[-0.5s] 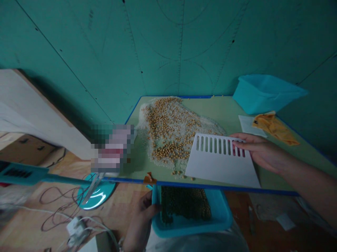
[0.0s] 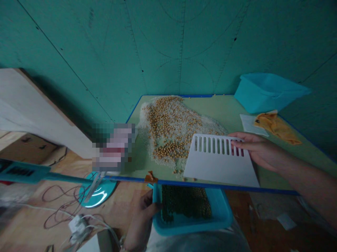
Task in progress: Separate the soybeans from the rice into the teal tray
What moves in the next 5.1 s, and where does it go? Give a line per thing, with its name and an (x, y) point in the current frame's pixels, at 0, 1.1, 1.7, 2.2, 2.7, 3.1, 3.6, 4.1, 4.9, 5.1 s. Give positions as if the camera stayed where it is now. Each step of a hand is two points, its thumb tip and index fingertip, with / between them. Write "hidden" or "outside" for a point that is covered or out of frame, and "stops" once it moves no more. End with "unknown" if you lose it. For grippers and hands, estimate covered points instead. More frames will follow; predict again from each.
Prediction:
white slotted scraper: (221, 160) (220, 156) (209, 158) (204, 160) (202, 160) (201, 162) (204, 161) (219, 148) (191, 132) (189, 135)
teal tray containing beans: (192, 209) (190, 208) (186, 208) (184, 207) (184, 208) (184, 208) (185, 207) (185, 207) (184, 208) (181, 207)
pile of soybeans and rice: (173, 130) (172, 129) (170, 128) (168, 128) (168, 128) (168, 128) (168, 128) (168, 128) (162, 127) (160, 127)
left hand: (164, 206)/(164, 196) (163, 207)/(164, 195) (160, 207)/(160, 199) (157, 207)/(157, 199) (158, 206)/(157, 197) (158, 206)/(159, 197) (158, 205)/(159, 198) (159, 206)/(160, 200) (157, 207)/(158, 198) (155, 206)/(156, 197)
right hand: (228, 144)/(226, 139) (228, 139)/(228, 135) (217, 141)/(216, 138) (212, 143)/(211, 138) (210, 144)/(208, 138) (208, 146)/(208, 140) (212, 143)/(211, 139) (228, 134)/(227, 130) (199, 119)/(197, 117) (197, 122)/(197, 119)

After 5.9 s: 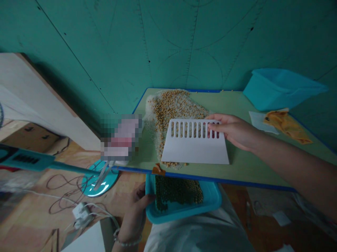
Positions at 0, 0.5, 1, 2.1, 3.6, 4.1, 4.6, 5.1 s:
white slotted scraper: (195, 142) (197, 145) (195, 152) (204, 127) (203, 141) (204, 136) (202, 143) (201, 147)
teal tray containing beans: (183, 198) (184, 198) (185, 199) (186, 200) (190, 200) stops
left hand: (157, 195)/(158, 187) (158, 194)/(159, 186) (159, 195)/(160, 186) (161, 197)/(162, 190) stops
right hand: (204, 127)/(203, 124) (205, 129)/(205, 126) (205, 136)/(202, 134) (217, 116)/(214, 112) (214, 128)/(213, 123) (216, 124)/(217, 119) (213, 129)/(212, 125) (212, 132)/(210, 129)

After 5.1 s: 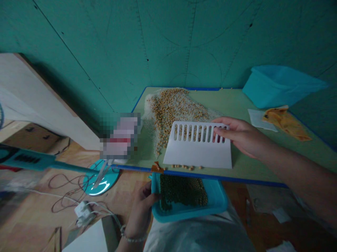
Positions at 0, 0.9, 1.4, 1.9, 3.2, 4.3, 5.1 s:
white slotted scraper: (199, 145) (195, 156) (257, 107) (251, 178) (200, 120) (261, 126) (213, 143)
teal tray containing beans: (189, 197) (188, 198) (190, 199) (193, 200) (192, 199) (214, 207) (207, 204)
pile of soybeans and rice: (172, 116) (174, 119) (177, 121) (177, 121) (174, 114) (173, 116) (172, 116)
left hand: (162, 196)/(163, 188) (162, 195)/(163, 186) (162, 196)/(163, 188) (167, 194)/(167, 184) (165, 194)/(166, 187) (184, 200)/(185, 195) (179, 198)/(179, 190)
right hand: (210, 130)/(208, 127) (206, 139)/(202, 136) (283, 108)/(296, 104) (293, 179)/(281, 182) (223, 117)/(213, 118) (286, 112)/(291, 112) (228, 138)/(231, 140)

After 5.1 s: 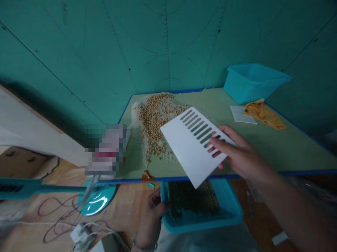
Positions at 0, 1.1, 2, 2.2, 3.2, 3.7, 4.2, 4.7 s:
white slotted scraper: (196, 144) (173, 131) (219, 107) (247, 113) (235, 135) (242, 136) (244, 140) (236, 141)
teal tray containing beans: (200, 205) (190, 207) (199, 204) (202, 204) (206, 204) stops
pile of soybeans and rice: (157, 122) (152, 113) (164, 119) (164, 119) (169, 119) stops
left hand: (172, 204)/(172, 195) (163, 208)/(162, 203) (172, 204)/(172, 195) (175, 202)/(176, 194) (179, 203)/(179, 192) (178, 202)/(179, 192) (176, 202)/(177, 193) (176, 205)/(177, 195)
right hand: (207, 138)/(212, 139) (180, 129)/(184, 128) (234, 106)/(236, 102) (259, 111)/(262, 107) (246, 128)/(245, 129) (258, 131)/(256, 130) (263, 129)/(262, 126) (252, 127)/(251, 124)

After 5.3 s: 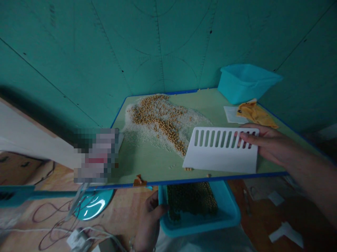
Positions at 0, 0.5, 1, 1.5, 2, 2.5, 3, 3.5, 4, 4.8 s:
white slotted scraper: (222, 149) (220, 165) (211, 120) (178, 111) (174, 117) (177, 129) (188, 129) (192, 135) (194, 141) (200, 145)
teal tray containing beans: (199, 208) (201, 210) (198, 207) (193, 208) (192, 208) (191, 208) (192, 208) (192, 207) (196, 207) (198, 208)
pile of soybeans and rice: (161, 122) (161, 121) (161, 121) (157, 129) (150, 122) (153, 118) (152, 122) (155, 123) stops
left hand: (169, 208)/(170, 197) (172, 206)/(173, 197) (170, 210)/(169, 196) (164, 209)/(165, 198) (162, 210)/(162, 201) (164, 210)/(164, 200) (164, 210)/(161, 204) (165, 209)/(164, 198) (167, 208)/(168, 197) (170, 209)/(170, 200)
right hand: (237, 134)/(235, 135) (233, 149)/(230, 152) (229, 108)/(230, 108) (187, 96)/(192, 99) (180, 99)/(186, 108) (186, 110)/(192, 118) (201, 111)/(205, 117) (205, 118)/(208, 123) (211, 125)/(211, 129) (217, 125)/(217, 131)

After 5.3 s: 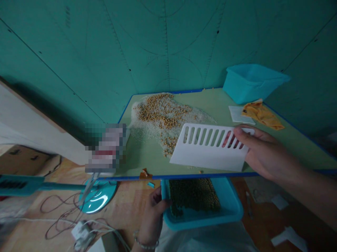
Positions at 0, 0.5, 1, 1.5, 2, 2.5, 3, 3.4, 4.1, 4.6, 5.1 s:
white slotted scraper: (211, 147) (202, 144) (205, 129) (205, 135) (205, 140) (208, 145) (207, 149) (208, 150) (209, 151) (208, 154) (215, 143)
right hand: (233, 129)/(233, 134) (217, 125)/(217, 131) (220, 111)/(220, 116) (219, 117)/(219, 122) (224, 122)/(224, 128) (226, 125)/(225, 130) (225, 129)/(225, 134) (225, 130)/(224, 135) (227, 131)/(226, 137) (224, 133)/(223, 137) (239, 124)/(236, 129)

